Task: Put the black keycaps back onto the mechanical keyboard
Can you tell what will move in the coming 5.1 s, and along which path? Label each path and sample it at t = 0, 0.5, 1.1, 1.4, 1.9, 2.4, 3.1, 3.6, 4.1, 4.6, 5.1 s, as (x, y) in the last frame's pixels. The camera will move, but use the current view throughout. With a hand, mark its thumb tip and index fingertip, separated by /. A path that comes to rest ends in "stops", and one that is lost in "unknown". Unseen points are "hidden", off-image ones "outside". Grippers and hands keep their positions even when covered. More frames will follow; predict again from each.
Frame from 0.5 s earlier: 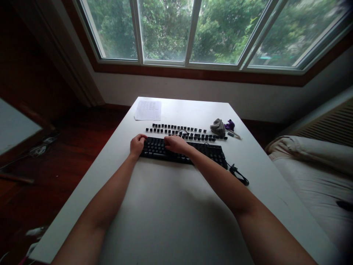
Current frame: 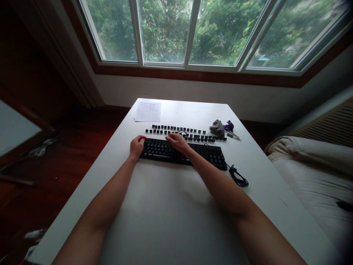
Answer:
black keycap: hidden hidden (169, 138) (169, 138) (169, 142) (171, 146) stops
right hand: (165, 138)/(171, 142) (159, 141)/(165, 145) (171, 138)/(170, 135) (170, 138)/(169, 135) (170, 143)/(169, 143) (172, 148)/(171, 147) stops

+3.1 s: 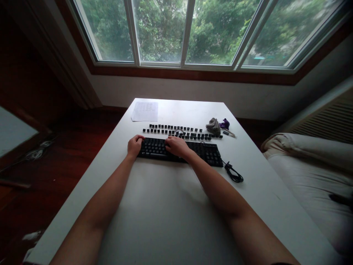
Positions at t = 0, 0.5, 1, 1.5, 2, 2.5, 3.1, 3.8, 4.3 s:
black keycap: hidden hidden hidden hidden hidden hidden hidden (168, 136) (168, 144)
right hand: (167, 147)/(167, 146) (166, 147)/(167, 147) (167, 147)/(167, 145) (167, 148)/(167, 146) (167, 148)/(167, 147) (162, 134)/(166, 141) (169, 134)/(170, 136) (168, 136)/(168, 135) (170, 146)/(169, 146)

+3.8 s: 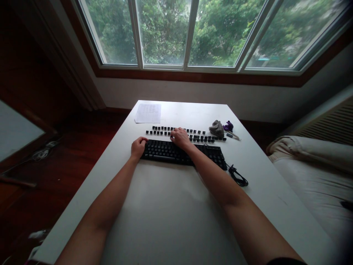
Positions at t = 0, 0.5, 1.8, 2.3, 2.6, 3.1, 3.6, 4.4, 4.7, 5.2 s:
black keycap: (172, 138) (172, 147) hidden hidden hidden hidden hidden hidden hidden hidden
black keycap: hidden hidden hidden hidden (177, 138) (177, 143) (178, 148) hidden hidden hidden
right hand: (171, 138)/(171, 137) (174, 148)/(173, 148) (167, 141)/(171, 149) (176, 137)/(177, 138) (177, 140)/(176, 137) (178, 144)/(177, 144) (179, 151)/(178, 150) (179, 141)/(182, 144) (175, 148)/(177, 152) (177, 141)/(178, 146)

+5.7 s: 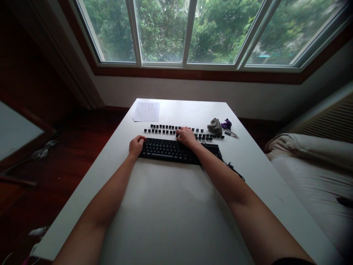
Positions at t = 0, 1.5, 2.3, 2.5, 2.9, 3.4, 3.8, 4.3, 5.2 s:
black keycap: (178, 137) (179, 148) hidden hidden hidden hidden hidden hidden hidden
black keycap: (182, 138) (182, 138) (182, 138) (182, 138) (183, 138) (181, 138) (183, 145) (184, 147) hidden
right hand: (178, 138)/(177, 135) (179, 150)/(179, 148) (173, 144)/(177, 148) (179, 138)/(182, 143) (184, 139)/(183, 136) (181, 140)/(180, 138) (185, 148)/(183, 147) (184, 150)/(184, 149) (182, 136)/(185, 143)

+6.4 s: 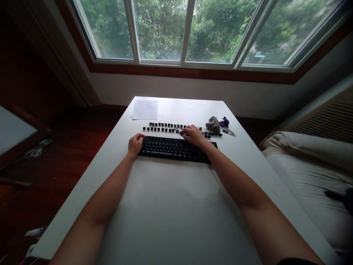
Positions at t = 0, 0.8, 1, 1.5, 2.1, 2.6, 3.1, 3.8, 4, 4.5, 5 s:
black keycap: (183, 135) (184, 142) (184, 143) (184, 143) hidden hidden hidden hidden hidden hidden hidden
black keycap: hidden hidden hidden hidden hidden hidden (188, 136) (187, 143) stops
right hand: (184, 136)/(182, 134) (187, 146)/(186, 145) (187, 146)/(187, 145) (186, 147)/(186, 146) (187, 135)/(189, 138) (183, 138)/(186, 142) (188, 137)/(188, 134) (187, 143)/(188, 143) (189, 146)/(190, 145) stops

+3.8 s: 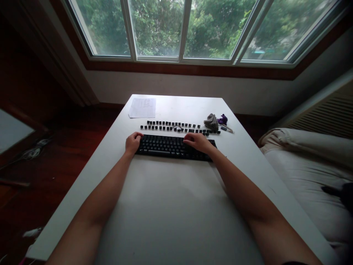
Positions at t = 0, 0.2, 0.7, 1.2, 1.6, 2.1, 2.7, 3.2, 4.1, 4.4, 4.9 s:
black keycap: hidden (191, 133) (191, 133) (191, 133) (191, 133) hidden hidden (190, 134) (193, 143) stops
right hand: (184, 141)/(186, 141) (186, 144)/(187, 143) (189, 144)/(185, 144) (188, 144)/(185, 143) (188, 145)/(185, 144) (188, 141)/(188, 142) (186, 139)/(188, 143) (191, 134)/(192, 133) (195, 146)/(194, 146) stops

